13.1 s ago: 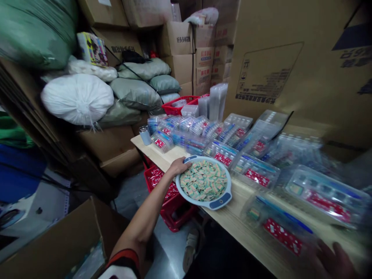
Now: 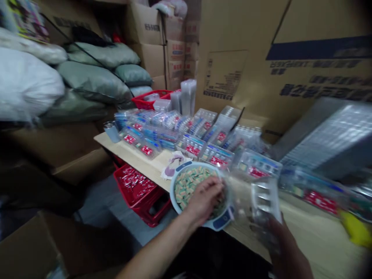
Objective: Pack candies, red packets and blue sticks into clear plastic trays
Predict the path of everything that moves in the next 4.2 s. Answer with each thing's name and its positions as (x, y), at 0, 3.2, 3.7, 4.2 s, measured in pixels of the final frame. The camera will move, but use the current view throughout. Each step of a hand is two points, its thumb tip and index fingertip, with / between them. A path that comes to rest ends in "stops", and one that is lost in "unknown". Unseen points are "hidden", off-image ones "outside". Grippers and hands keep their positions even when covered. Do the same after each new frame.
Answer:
left hand: (227, 187)/(224, 189) (135, 132)/(131, 130) (136, 132)/(132, 128) (157, 151)/(153, 142)

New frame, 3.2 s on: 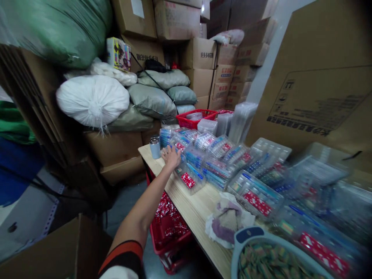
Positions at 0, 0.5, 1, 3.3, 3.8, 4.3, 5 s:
filled clear plastic tray: (189, 178) (189, 178) (194, 172) hidden hidden (190, 170) (190, 170)
left hand: (177, 150)/(173, 146) (180, 151)/(175, 145) (201, 181)/(196, 167) unknown

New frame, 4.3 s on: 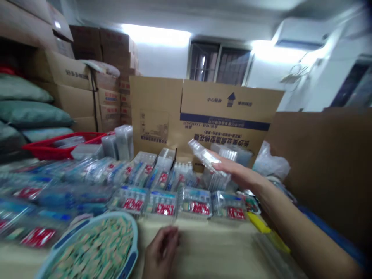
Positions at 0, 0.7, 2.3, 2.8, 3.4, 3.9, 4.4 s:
empty clear plastic tray: (205, 157) (212, 240) (216, 248) (216, 248) (216, 248) (213, 256) (226, 262)
empty clear plastic tray: hidden hidden hidden hidden (222, 125) (159, 250) (175, 254)
right hand: (211, 162)/(201, 150) (215, 257)/(215, 227) (240, 170)/(243, 158) unknown

